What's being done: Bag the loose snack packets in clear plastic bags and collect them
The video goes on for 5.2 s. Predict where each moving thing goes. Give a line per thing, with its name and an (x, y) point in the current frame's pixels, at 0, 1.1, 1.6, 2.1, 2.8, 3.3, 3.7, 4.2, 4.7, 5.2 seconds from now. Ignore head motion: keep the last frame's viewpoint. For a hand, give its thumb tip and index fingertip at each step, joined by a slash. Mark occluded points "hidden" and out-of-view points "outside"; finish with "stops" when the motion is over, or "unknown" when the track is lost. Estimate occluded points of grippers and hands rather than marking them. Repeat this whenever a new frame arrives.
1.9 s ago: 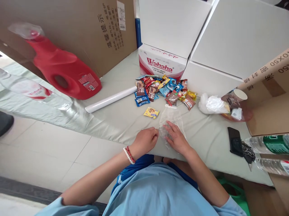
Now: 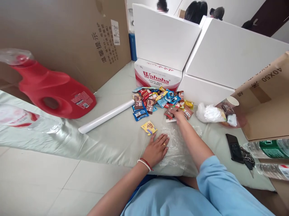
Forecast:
clear plastic bag: (177, 149) (189, 160) (187, 151) (186, 150) (192, 147) (187, 147) (187, 144) (180, 148) (186, 150) (194, 149)
red-edged dark snack packets: (172, 113) (182, 146) (180, 151) (180, 150) (188, 148) (188, 148) (188, 148) (185, 149) (183, 148) (187, 149)
left hand: (168, 147)/(170, 139) (168, 147)/(171, 139) (168, 147)/(171, 138) (168, 147)/(171, 138) (168, 155)/(167, 157) (160, 145)/(163, 139) (172, 144)/(175, 141) (166, 137)/(166, 136) (157, 143)/(159, 147) (178, 149)/(175, 149)
right hand: (168, 108)/(170, 110) (185, 147)/(183, 135) (184, 155)/(177, 144) (181, 154)/(175, 143) (202, 164)/(197, 164) (193, 135)/(189, 129) (177, 130)/(176, 129) (183, 146)/(181, 147) (183, 153)/(176, 153) (185, 163)/(178, 157)

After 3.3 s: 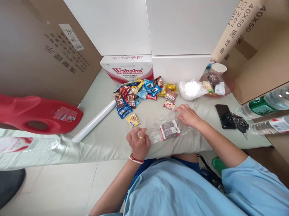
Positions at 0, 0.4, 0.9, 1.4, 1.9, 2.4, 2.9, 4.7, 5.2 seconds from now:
clear plastic bag: (168, 129) (169, 127) (162, 132) (167, 132) (171, 129) (173, 129) (162, 129) hidden (210, 84)
red-edged dark snack packets: (170, 130) (170, 130) (166, 132) (167, 131) (168, 131) (170, 129) (163, 130) hidden (210, 84)
left hand: (145, 134)/(146, 128) (158, 130)/(161, 127) (152, 125)/(152, 125) (142, 133)/(145, 136) (160, 133)/(159, 134) (170, 138)/(173, 134) (157, 136)/(162, 132) (140, 143)/(144, 141) (144, 132)/(145, 133)
right hand: (177, 116)/(174, 111) (162, 116)/(162, 115) (166, 129)/(165, 131) (170, 135)/(165, 137) (171, 144)/(164, 140) (182, 125)/(184, 123) (162, 134)/(161, 129) unknown

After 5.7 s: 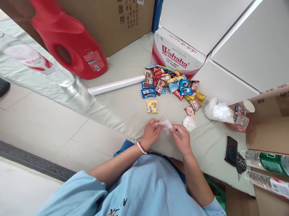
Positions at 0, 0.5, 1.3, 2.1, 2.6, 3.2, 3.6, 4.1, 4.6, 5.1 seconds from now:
clear plastic bag: (166, 125) (174, 130) (167, 133) (168, 131) (174, 124) (169, 134) (164, 133) (163, 136) (164, 136) (166, 133)
brown snack packets: (149, 79) (149, 79) (149, 79) (149, 79) (149, 79) (149, 79) (149, 79) (148, 80) (156, 88) (165, 127)
left hand: (162, 124)/(163, 128) (160, 127)/(159, 128) (157, 133)/(160, 134) (143, 121)/(141, 121) (162, 124)/(166, 121) (161, 127)/(164, 120) (157, 130)/(159, 121) (156, 130)/(159, 122) (156, 130)/(159, 122) (153, 127)/(158, 121)
right hand: (172, 130)/(171, 127) (190, 134)/(191, 134) (178, 136)/(176, 131) (197, 133)/(195, 132) (185, 113)/(186, 115) (169, 136)/(166, 129) (162, 91)/(163, 93) (149, 80)/(152, 82) (155, 91)/(159, 89) (165, 135)/(167, 129)

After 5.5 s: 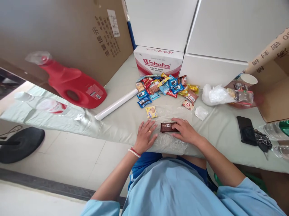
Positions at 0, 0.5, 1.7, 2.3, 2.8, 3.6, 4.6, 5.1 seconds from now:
clear plastic bag: (172, 131) (172, 130) (167, 126) (173, 127) (177, 128) (165, 132) (182, 129) hidden
brown snack packets: (169, 127) (171, 131) (164, 126) (169, 127) (176, 128) (165, 131) (182, 129) hidden
left hand: (157, 135)/(158, 125) (152, 140)/(153, 142) (151, 123)/(152, 121) (162, 121)/(160, 121) (172, 128)/(174, 123) (160, 129)/(165, 123) (180, 127)/(179, 125) (158, 132)/(159, 130)
right hand: (173, 136)/(174, 131) (193, 141)/(191, 144) (170, 131)/(165, 132) (171, 137)/(163, 133) (185, 126)/(184, 123) (166, 129)/(158, 125) (184, 129)/(183, 124) unknown

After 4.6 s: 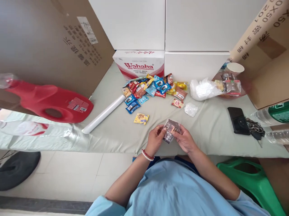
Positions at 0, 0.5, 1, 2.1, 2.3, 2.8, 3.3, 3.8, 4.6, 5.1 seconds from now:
clear plastic bag: (191, 109) (191, 109) (191, 109) (191, 109) (190, 109) (161, 135) (155, 135) (154, 137) (155, 137) (152, 136)
red translucent tray: (230, 88) (230, 88) (234, 85) (223, 76) stops
left hand: (168, 129)/(169, 127) (149, 137)/(150, 134) (151, 139)/(153, 136) (151, 139)/(154, 136) (151, 140)/(154, 137) (156, 133)/(157, 136) (148, 138)/(148, 141) (140, 136)/(141, 137) (145, 140)/(148, 140) (142, 139)/(146, 138)

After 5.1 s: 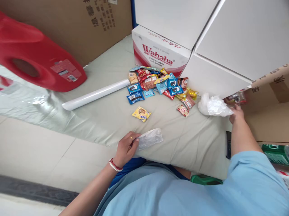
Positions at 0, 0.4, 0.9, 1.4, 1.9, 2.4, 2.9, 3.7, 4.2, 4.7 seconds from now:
clear plastic bag: (150, 139) (158, 136) (149, 136) (155, 132) (156, 143) (157, 149) (164, 139) (166, 146) (162, 143) (160, 144)
left hand: (138, 140)/(142, 139) (146, 143)/(150, 140) (141, 141)/(139, 141) (150, 145)/(147, 140) (158, 156)/(153, 135) (151, 141)/(148, 144) (136, 132)/(138, 134) (149, 138)/(147, 139) (146, 135)/(144, 138) (136, 135)/(135, 139)
right hand: (234, 103)/(232, 103) (182, 141)/(183, 138) (155, 151)/(157, 144) (159, 147)/(163, 137) (161, 145)/(163, 149) (168, 143)/(170, 135) (193, 142)/(193, 140) (152, 136)/(147, 134) (173, 152)/(169, 149) (176, 158)/(171, 158)

